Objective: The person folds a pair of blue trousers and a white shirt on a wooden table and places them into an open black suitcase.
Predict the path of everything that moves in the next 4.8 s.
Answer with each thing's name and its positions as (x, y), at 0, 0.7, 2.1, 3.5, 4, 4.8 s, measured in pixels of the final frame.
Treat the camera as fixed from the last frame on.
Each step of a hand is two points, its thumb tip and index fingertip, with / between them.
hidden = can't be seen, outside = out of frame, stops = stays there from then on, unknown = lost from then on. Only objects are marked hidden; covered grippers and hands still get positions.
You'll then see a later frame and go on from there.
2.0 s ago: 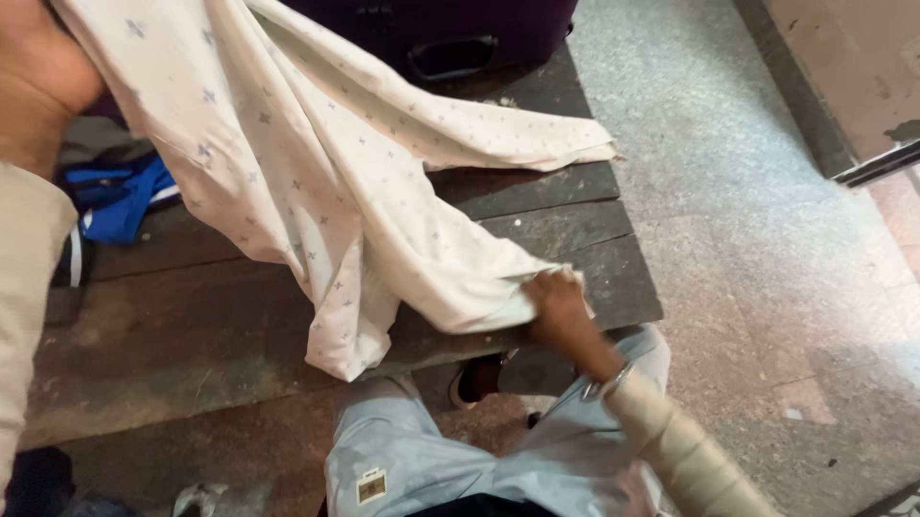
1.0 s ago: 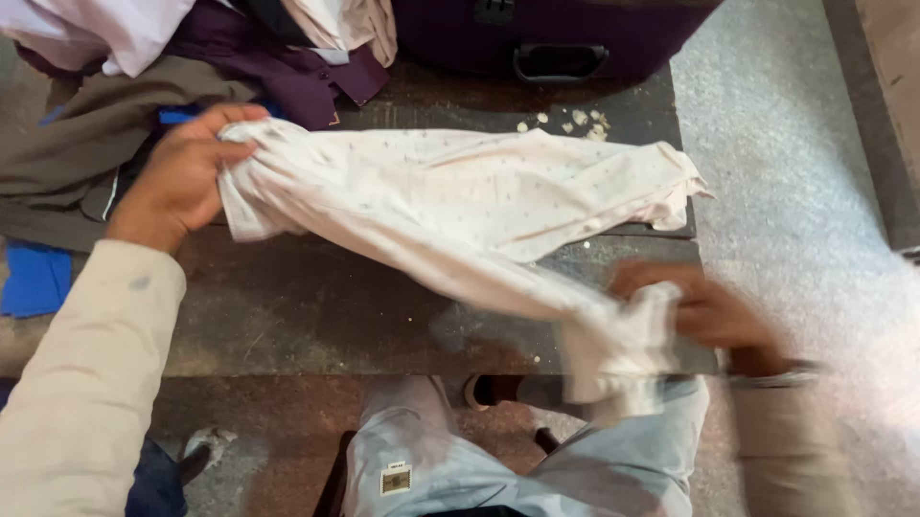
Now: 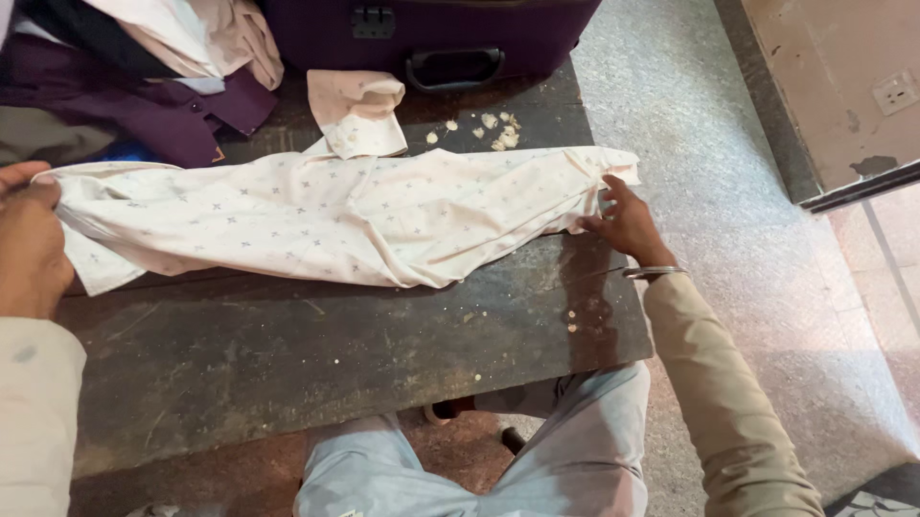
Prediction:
white patterned shirt: (338, 218) (344, 214) (420, 187) (429, 283) (419, 276) (418, 261)
left hand: (49, 183)/(39, 166) (62, 226)/(61, 217) (277, 60)/(288, 48) (338, 312)/(331, 290) (349, 143)/(310, 118) (428, 325)/(422, 315)
right hand: (583, 221)/(605, 180) (644, 245)/(658, 239) (648, 131)/(643, 122) (637, 259)/(637, 235) (589, 119)/(587, 113) (629, 61)/(629, 56)

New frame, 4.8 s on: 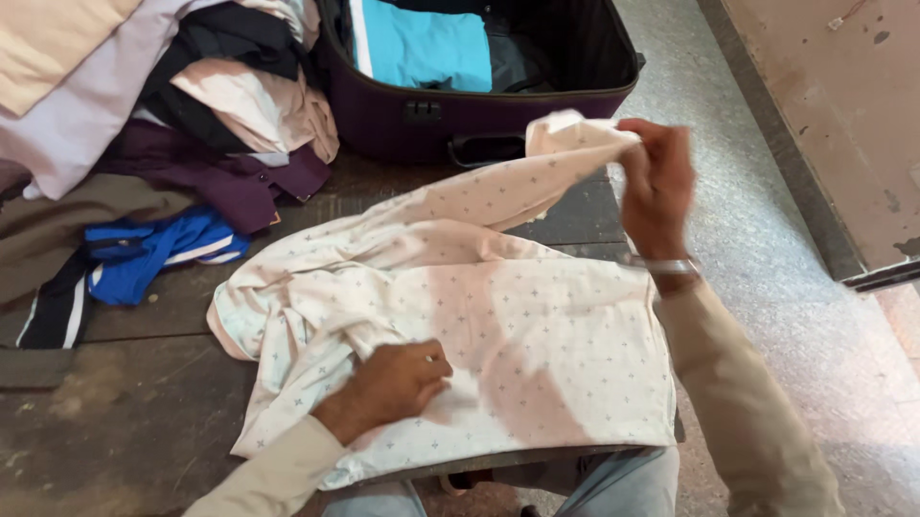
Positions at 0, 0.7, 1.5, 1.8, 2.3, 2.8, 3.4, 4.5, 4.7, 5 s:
white patterned shirt: (438, 323) (441, 353) (437, 322) (439, 311) (438, 316) (445, 309) (449, 325) (447, 314) stops
left hand: (447, 385)/(442, 375) (423, 268)/(420, 245) (408, 210)/(389, 210) (390, 211)/(378, 209) (396, 201)/(386, 202) (404, 197)/(393, 183) (414, 263)/(425, 258) (396, 223)/(386, 216) (389, 215)/(383, 210) (378, 204)/(372, 201)
right hand: (633, 145)/(633, 141) (612, 261)/(608, 256) (595, 263)/(587, 249) (624, 200)/(619, 194) (587, 180)/(595, 160) (586, 182)/(597, 148) (563, 400)/(546, 379) (632, 285)/(632, 256) (648, 279)/(645, 273) (662, 229)/(656, 228)

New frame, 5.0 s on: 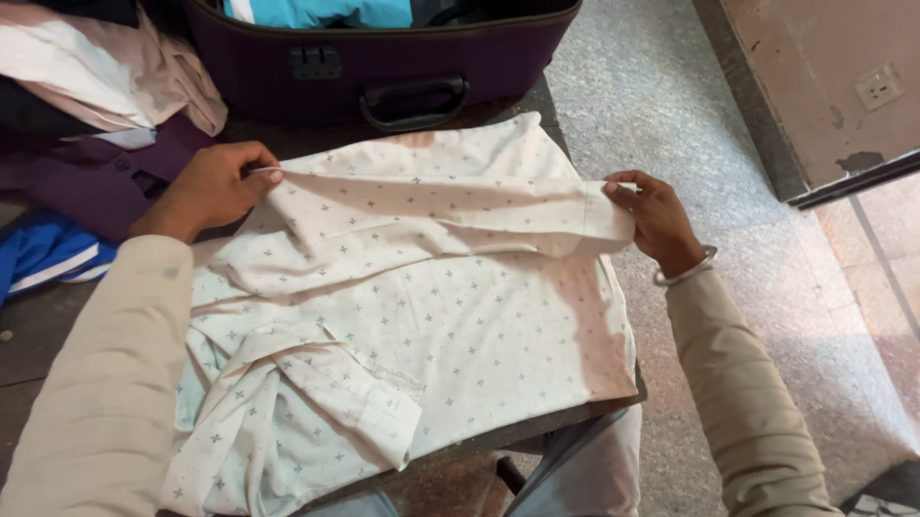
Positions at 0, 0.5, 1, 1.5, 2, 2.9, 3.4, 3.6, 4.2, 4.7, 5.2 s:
white patterned shirt: (374, 294) (384, 295) (382, 296) (387, 299) (362, 302) (366, 295) (374, 308) stops
left hand: (281, 175)/(275, 172) (290, 180)/(287, 154) (291, 170)/(283, 163) (321, 254)/(313, 217) (382, 232)/(377, 211) (263, 178)/(267, 184) (278, 219)/(267, 213) (340, 297)/(325, 266) (363, 328)/(367, 298) (351, 324)/(351, 309) (258, 210)/(256, 209)
right hand: (611, 186)/(605, 185) (569, 234)/(571, 196) (542, 204)/(537, 176) (585, 177)/(582, 170) (570, 91)/(577, 70) outside (709, 108)/(701, 115) (731, 120)/(718, 126) (803, 113)/(780, 129) (812, 100)/(773, 115) (631, 184)/(627, 185)

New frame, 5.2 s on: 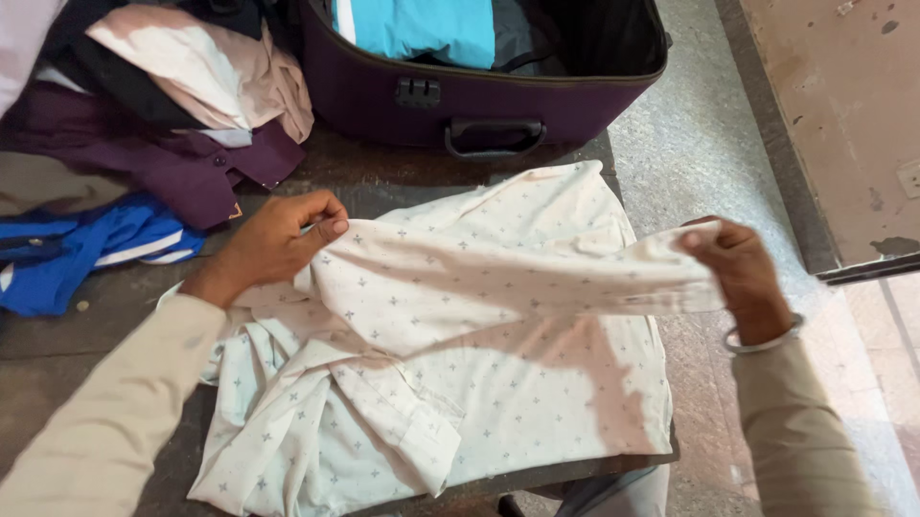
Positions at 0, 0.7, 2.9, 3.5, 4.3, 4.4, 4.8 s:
white patterned shirt: (431, 330) (407, 316) (392, 346) (407, 320) (421, 316) stops
left hand: (342, 221)/(336, 219) (310, 192)/(294, 199) (306, 417)/(284, 381) (318, 446)/(317, 435) (287, 416)/(289, 400) (289, 417)/(289, 396) (316, 437)/(308, 387)
right hand: (688, 239)/(683, 239) (605, 165)/(608, 174) (815, 270)/(817, 241) (631, 437)/(645, 378) (699, 411)/(694, 388) (698, 385)/(689, 364) (652, 386)/(661, 358)

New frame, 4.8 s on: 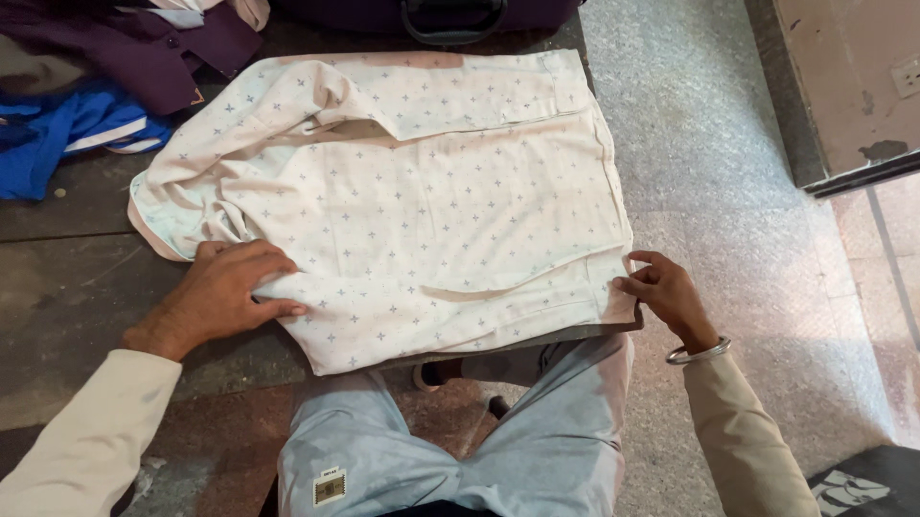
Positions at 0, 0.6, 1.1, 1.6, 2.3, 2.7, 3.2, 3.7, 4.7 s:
white patterned shirt: (391, 208) (397, 219) (408, 206) (407, 207) (397, 202) (391, 206) (394, 210) (401, 216) (397, 243)
left hand: (296, 313)/(288, 271) (345, 325)/(345, 299) (314, 309)/(306, 284) (320, 321)/(320, 296) (308, 281)/(302, 286) (326, 271)/(306, 271) (319, 283)/(317, 253) (294, 324)/(336, 280) (281, 353)/(324, 325)
right hand: (620, 280)/(631, 258) (603, 277)/(602, 259) (636, 256)/(631, 253) (632, 256)/(630, 255) (622, 260)/(644, 273) (622, 263)/(638, 257) (607, 303)/(625, 266) (631, 340)/(592, 294) (628, 343)/(625, 339)

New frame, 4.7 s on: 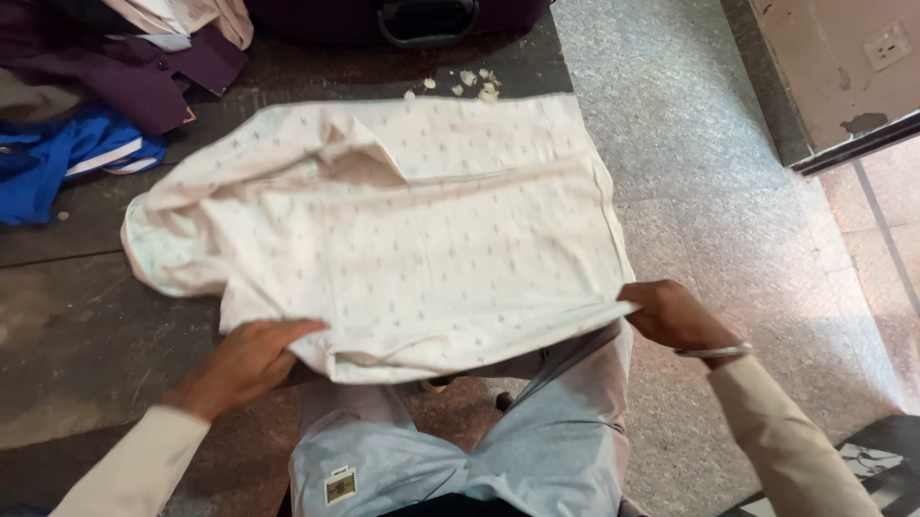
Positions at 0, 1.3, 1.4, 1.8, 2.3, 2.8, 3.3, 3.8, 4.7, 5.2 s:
white patterned shirt: (388, 233) (378, 259) (376, 253) (374, 250) (379, 260) (386, 257) (358, 259) (364, 257) (336, 258) (336, 257)
left hand: (284, 349)/(323, 318) (339, 300)/(310, 304) (341, 295)/(313, 286) (291, 169)/(274, 143) (272, 189)/(281, 153) (302, 185)/(297, 147) (277, 248)/(294, 225) (423, 249)/(424, 199) (572, 248)/(548, 202) (464, 194)/(499, 183)
right hand: (623, 312)/(620, 308) (569, 250)/(571, 243) (571, 238)/(569, 221) (548, 190)/(548, 157) (563, 154)/(555, 134) (562, 159)/(555, 134) (582, 193)/(573, 181) (491, 220)/(503, 175) (576, 213)/(595, 217) (510, 214)/(515, 180)

